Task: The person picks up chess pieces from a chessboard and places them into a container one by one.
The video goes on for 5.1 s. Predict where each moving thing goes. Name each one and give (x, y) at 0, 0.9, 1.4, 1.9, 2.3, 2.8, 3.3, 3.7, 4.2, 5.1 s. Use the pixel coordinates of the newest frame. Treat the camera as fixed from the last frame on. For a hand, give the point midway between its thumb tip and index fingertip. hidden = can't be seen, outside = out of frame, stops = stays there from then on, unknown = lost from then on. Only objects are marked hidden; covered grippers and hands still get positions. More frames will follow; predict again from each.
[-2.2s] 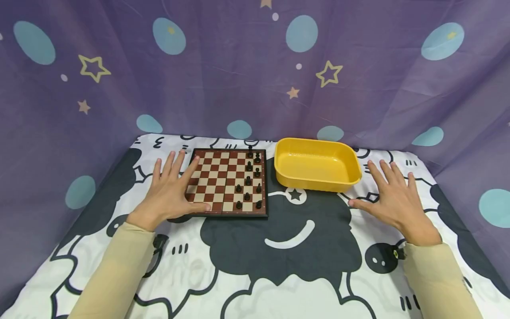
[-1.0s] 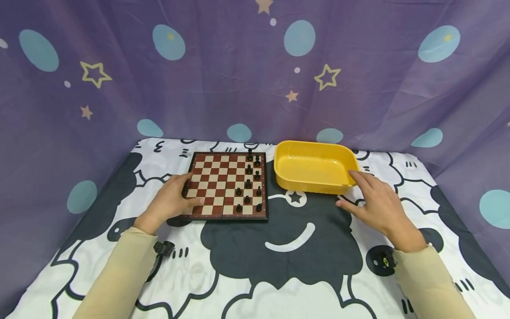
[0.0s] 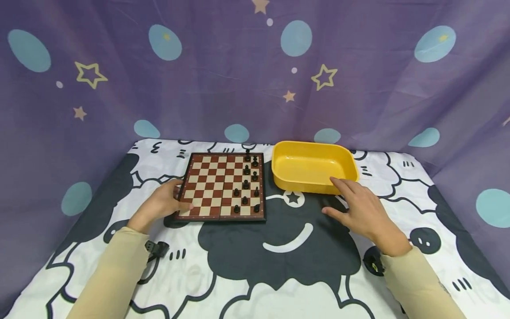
right hand: (321, 194) (305, 197) (281, 198) (264, 200) (253, 204) (248, 207) stops

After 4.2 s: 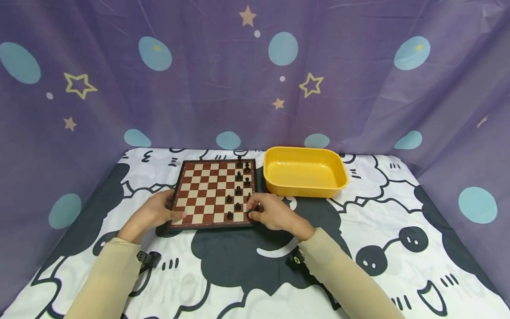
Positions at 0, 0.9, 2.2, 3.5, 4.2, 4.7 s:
black chess rook: (249, 213) (249, 212) (267, 188) (278, 159) (279, 162) (279, 164)
right hand: (243, 213) (243, 213) (260, 190) (271, 160) (273, 163) (273, 165)

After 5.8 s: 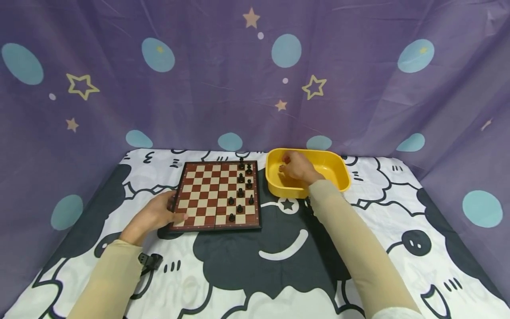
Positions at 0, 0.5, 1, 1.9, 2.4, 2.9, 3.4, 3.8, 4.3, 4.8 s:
right hand: (275, 165) (280, 162) (279, 165) (268, 181) (249, 195) (229, 208) (222, 215) stops

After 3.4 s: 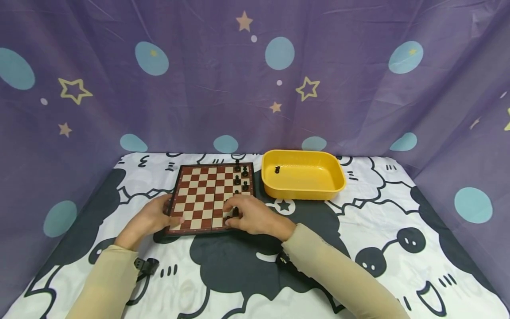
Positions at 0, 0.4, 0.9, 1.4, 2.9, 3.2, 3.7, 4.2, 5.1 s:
black chess pawn: (228, 220) (228, 219) (228, 219) (228, 218) (244, 204) (252, 200) (265, 190) (276, 180) (286, 170)
right hand: (219, 218) (219, 220) (219, 219) (219, 219) (236, 204) (244, 201) (257, 190) (269, 181) (279, 170)

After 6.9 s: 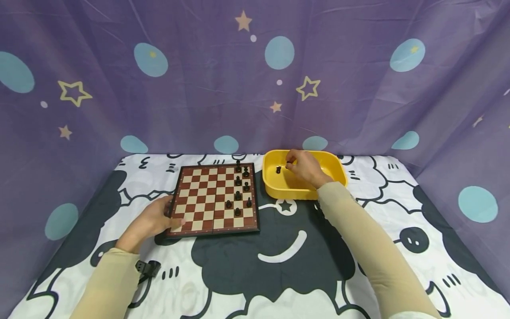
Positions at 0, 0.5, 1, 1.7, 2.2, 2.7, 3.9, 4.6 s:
right hand: (281, 163) (281, 167) (281, 168) (281, 167) (278, 167) (275, 173) (255, 192) (239, 201)

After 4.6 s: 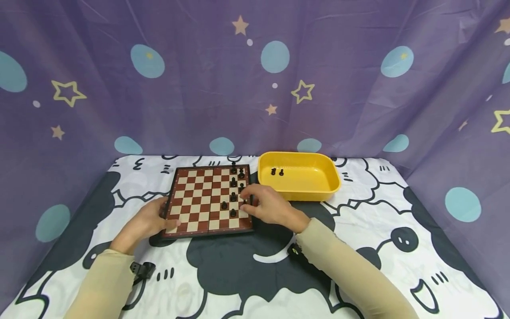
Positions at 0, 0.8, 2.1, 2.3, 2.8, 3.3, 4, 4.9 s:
black chess pawn: (233, 213) (233, 213) (233, 211) (236, 207) (247, 200) (263, 187) (281, 178) (290, 170)
right hand: (235, 202) (226, 211) (225, 210) (228, 207) (239, 199) (255, 188) (274, 178) (283, 168)

